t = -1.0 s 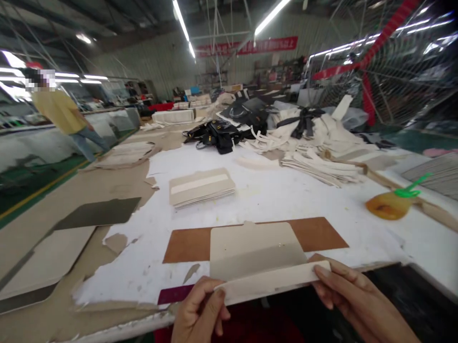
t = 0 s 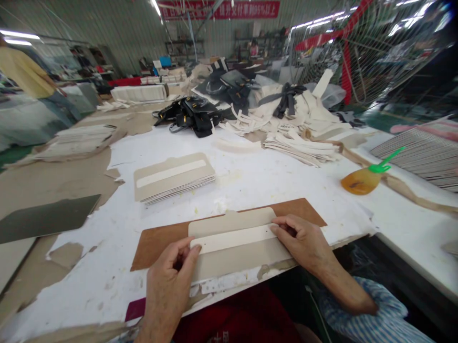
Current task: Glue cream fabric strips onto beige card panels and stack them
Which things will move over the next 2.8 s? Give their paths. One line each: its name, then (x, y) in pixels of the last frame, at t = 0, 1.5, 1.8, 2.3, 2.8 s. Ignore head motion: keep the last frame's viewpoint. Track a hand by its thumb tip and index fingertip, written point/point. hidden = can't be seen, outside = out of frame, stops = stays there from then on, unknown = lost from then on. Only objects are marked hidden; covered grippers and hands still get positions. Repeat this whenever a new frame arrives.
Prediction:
left hand: (197, 246)/(193, 242) (192, 251)/(195, 250) (192, 250)/(196, 247) (192, 250)/(194, 241) (194, 255)/(204, 244)
right hand: (273, 225)/(271, 227) (273, 233)/(275, 235) (274, 233)/(275, 234) (274, 233)/(275, 235) (271, 232)/(269, 237)

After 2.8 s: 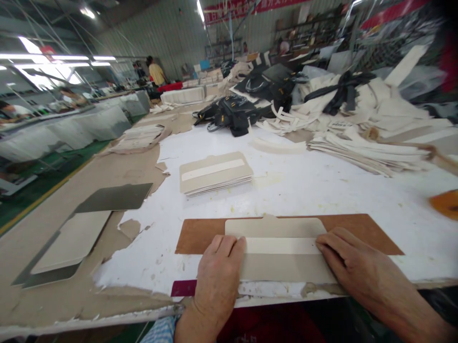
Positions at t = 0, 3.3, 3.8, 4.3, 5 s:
cream fabric strip: (279, 246) (213, 170) stops
beige card panel: (116, 198) (108, 205) (35, 167) (248, 234) (289, 255)
left hand: (231, 251)/(242, 242) (124, 211)/(119, 208) (5, 173)/(21, 178) (216, 240)/(212, 233) (277, 287)/(284, 276)

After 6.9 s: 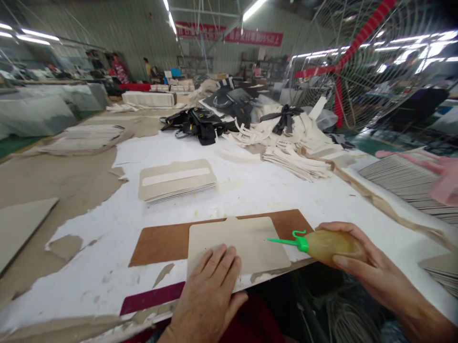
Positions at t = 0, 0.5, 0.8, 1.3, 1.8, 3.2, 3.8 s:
glue bottle with green nozzle: (333, 247) (324, 244) (311, 240) (286, 236) (278, 242) hidden hidden
left hand: (248, 291)/(241, 260) (243, 296)/(240, 256) (249, 295)/(240, 256) (251, 295)/(241, 256) (249, 293)/(240, 255) (246, 302)/(237, 260) (245, 298)/(236, 260)
right hand: (329, 252)/(325, 231) (317, 246)/(324, 226) (312, 242)/(316, 225) (307, 242)/(302, 233) (301, 243)/(296, 237) (246, 237)/(249, 226) (233, 242)/(232, 232)

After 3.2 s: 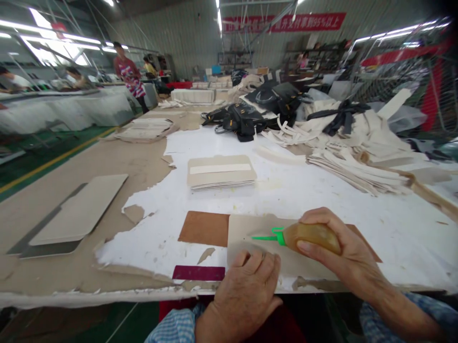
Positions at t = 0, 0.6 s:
glue bottle with green nozzle: (309, 239) (292, 239)
right hand: (299, 238)/(302, 227) (283, 239)/(283, 229)

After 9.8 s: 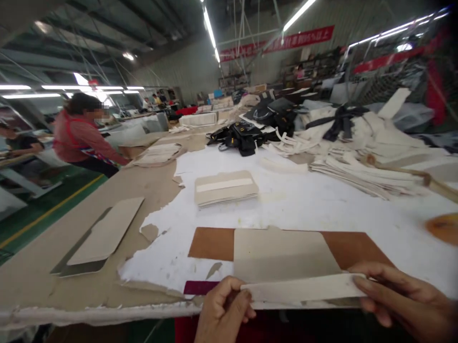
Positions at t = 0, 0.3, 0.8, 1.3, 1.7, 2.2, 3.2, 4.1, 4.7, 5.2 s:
cream fabric strip: (301, 289) (292, 273) (280, 254) (279, 251) (279, 249) (279, 250) (284, 254) (282, 255) stops
left hand: (250, 284)/(249, 305) (246, 272)/(248, 290) (241, 252)/(237, 248) (243, 251)/(239, 246) (243, 250)/(239, 244) (244, 250)/(239, 244) (243, 261)/(250, 266) (237, 252)/(241, 251) (237, 253)/(240, 245) (241, 257)/(250, 247)
right hand: (352, 273)/(347, 278) (339, 266)/(336, 268) (322, 249)/(326, 250) (324, 249)/(329, 250) (324, 248)/(328, 250) (325, 248)/(328, 250) (321, 256)/(325, 261) (322, 258)/(326, 262) (323, 261)/(327, 264) (321, 253)/(319, 258)

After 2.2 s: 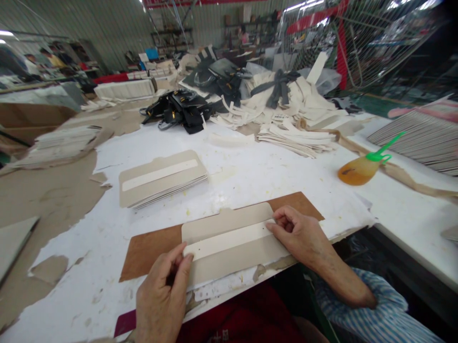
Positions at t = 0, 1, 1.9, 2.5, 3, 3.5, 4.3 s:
left hand: (188, 256)/(186, 247) (184, 275)/(192, 280) (184, 259)/(188, 255) (185, 258)/(187, 248) (190, 262)/(199, 247) (217, 276)/(209, 250) (184, 288)/(186, 259)
right hand: (271, 224)/(275, 223) (269, 229)/(273, 231) (271, 231)/(274, 232) (272, 232)/(275, 232) (269, 228)/(268, 231) (289, 246)/(262, 230) (282, 243)/(274, 228)

